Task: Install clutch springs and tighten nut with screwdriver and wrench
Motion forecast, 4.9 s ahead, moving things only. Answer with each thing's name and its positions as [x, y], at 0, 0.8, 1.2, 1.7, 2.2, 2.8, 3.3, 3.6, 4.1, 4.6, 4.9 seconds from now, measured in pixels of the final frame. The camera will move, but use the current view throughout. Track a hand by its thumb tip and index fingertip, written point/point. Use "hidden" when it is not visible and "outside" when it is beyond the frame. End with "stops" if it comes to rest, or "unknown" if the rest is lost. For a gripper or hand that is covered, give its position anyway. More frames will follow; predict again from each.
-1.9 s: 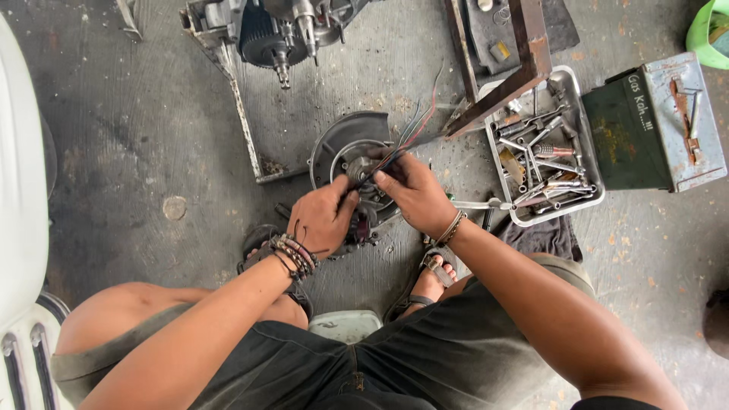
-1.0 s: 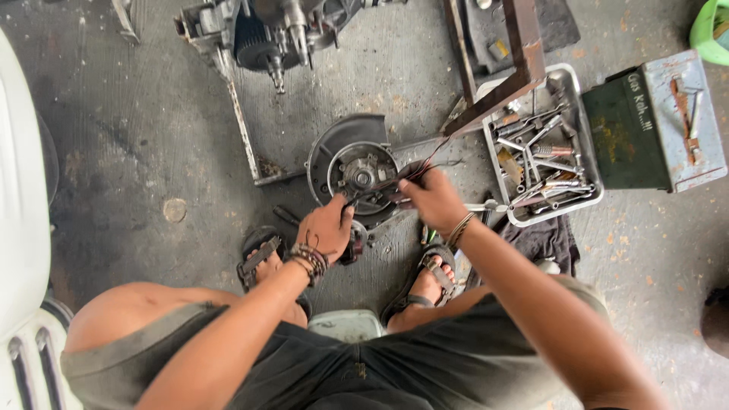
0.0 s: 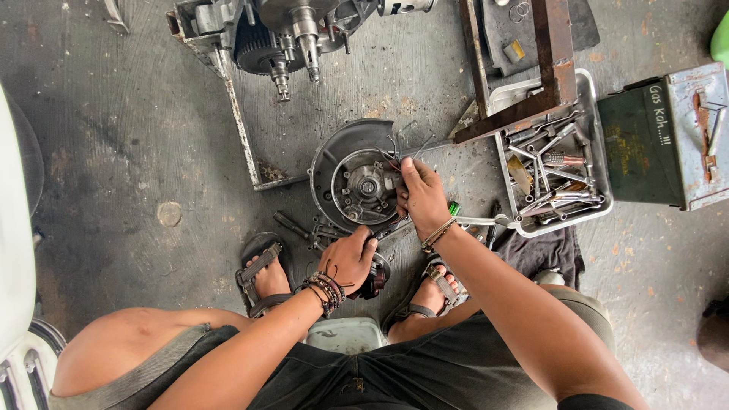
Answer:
stator coil plate with wires: [371, 274] [357, 266] [347, 260] [336, 254] stops
left hand: [370, 237]/[368, 240] [348, 227]/[347, 230] [342, 225]/[339, 232] [328, 220]/[328, 223] [321, 217]/[321, 224] stops
right hand: [406, 159]/[390, 165] [397, 177]/[393, 173] [375, 184]/[376, 185] [357, 177]/[367, 177] [349, 175]/[348, 173] [350, 177]/[348, 177] [349, 174]/[356, 169] [348, 170]/[355, 167] [345, 173]/[351, 168] [350, 178]/[355, 170] [358, 177]/[360, 172]

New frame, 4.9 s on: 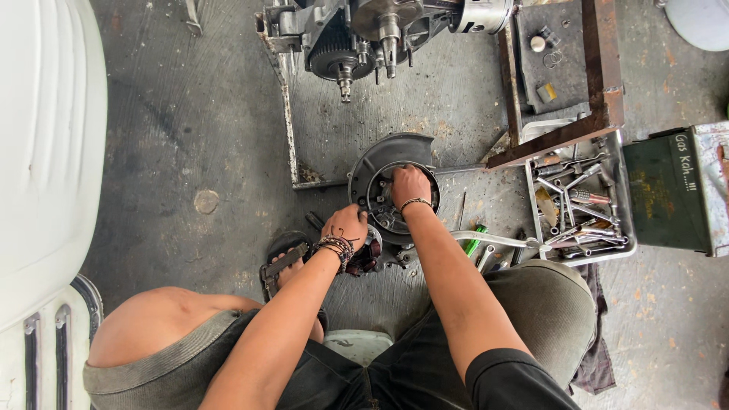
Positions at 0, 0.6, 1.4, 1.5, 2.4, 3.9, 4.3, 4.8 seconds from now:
right hand: [394, 186]/[396, 181] [382, 182]/[388, 178] [391, 186]/[398, 180] [392, 188]/[398, 182] [382, 187]/[391, 185] [380, 185]/[386, 177] [381, 187]/[380, 186] [383, 189]/[396, 191]

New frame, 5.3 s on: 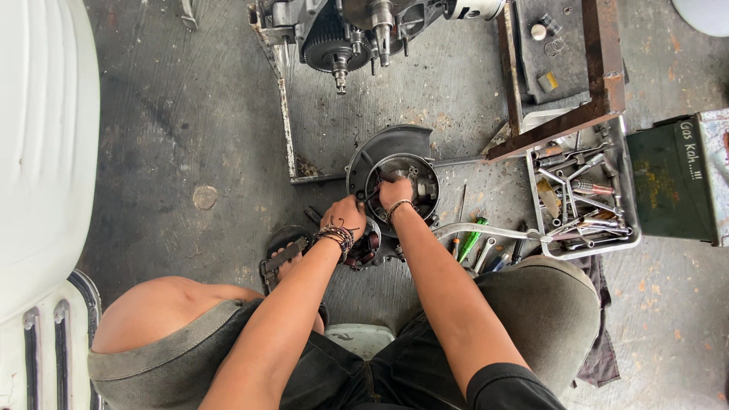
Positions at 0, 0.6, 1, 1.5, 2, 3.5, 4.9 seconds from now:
stator coil plate with wires: [364, 244] [365, 243] [365, 243] [366, 243] [366, 242] [363, 240] [390, 226]
left hand: [359, 203]/[358, 210] [362, 203]/[359, 212] [363, 203]/[359, 210] [362, 202]/[359, 211] [363, 200]/[360, 209] [373, 199]/[369, 208] [389, 186]/[390, 176]
right hand: [382, 185]/[385, 181] [381, 177]/[387, 175] [384, 174]/[393, 172] [379, 180]/[386, 180] [374, 180]/[390, 182] [374, 184]/[376, 178] [389, 203]/[390, 200]

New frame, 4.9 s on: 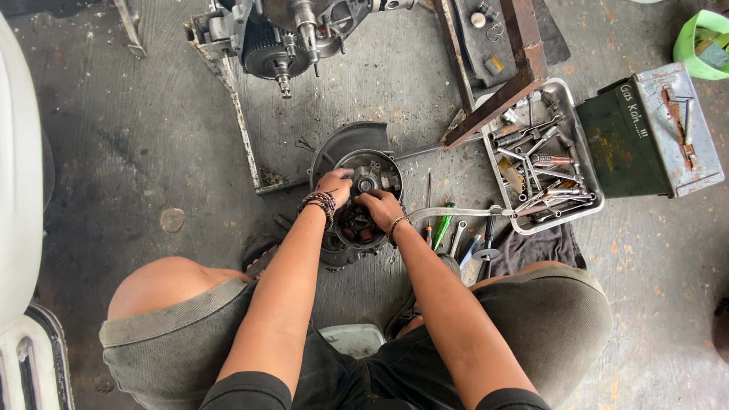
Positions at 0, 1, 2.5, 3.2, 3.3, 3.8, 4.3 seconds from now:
stator coil plate with wires: [359, 223] [361, 217] [363, 210] [362, 203] stops
left hand: [352, 184]/[354, 175] [352, 187]/[352, 184] [344, 185]/[342, 178] [347, 185]/[335, 179] [346, 185]/[343, 174] [346, 184]/[343, 188] [360, 188]/[347, 193]
right hand: [353, 199]/[355, 197] [357, 194]/[363, 190] [363, 187]/[367, 185] [365, 180]/[372, 179] [369, 176]/[377, 175] [369, 176]/[376, 175] [359, 195]/[381, 174]

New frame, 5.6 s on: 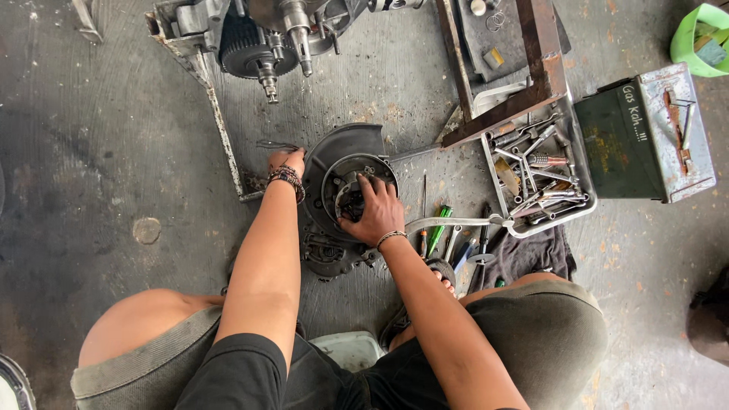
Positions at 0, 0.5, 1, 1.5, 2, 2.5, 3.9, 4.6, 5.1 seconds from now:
left hand: [301, 150]/[302, 163] [298, 145]/[298, 152] [298, 147]/[294, 155] [285, 140]/[277, 145] [288, 149]/[280, 152] [301, 155]/[297, 157] [349, 207]/[339, 179] [348, 209]/[338, 184] [327, 190]/[334, 175]
right hand: [342, 223]/[361, 177] [338, 218]/[369, 185] [339, 211]/[362, 174] [339, 218]/[349, 173] [352, 216]/[349, 169] [352, 219]/[347, 172] [375, 210]/[378, 177] [368, 216]/[380, 180] [355, 218]/[377, 176]

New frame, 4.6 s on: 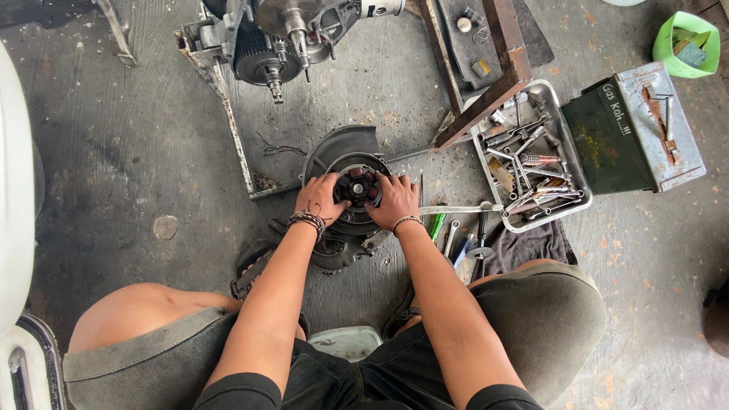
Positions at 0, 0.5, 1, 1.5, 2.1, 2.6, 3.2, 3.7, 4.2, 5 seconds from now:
left hand: [348, 202]/[338, 179] [328, 186]/[335, 173] [331, 187]/[336, 175] [331, 187]/[334, 176] [332, 187]/[333, 181] [332, 190]/[332, 183] [336, 192]/[335, 186] [343, 211]/[335, 181] [342, 210]/[335, 183] [346, 224]/[334, 194]
right hand: [367, 208]/[377, 175] [354, 209]/[374, 171] [353, 210]/[373, 169] [355, 212]/[373, 168] [357, 211]/[373, 167] [354, 211]/[371, 169] [360, 210]/[371, 172] [358, 210]/[370, 174] [354, 212]/[373, 168] [366, 213]/[348, 170]

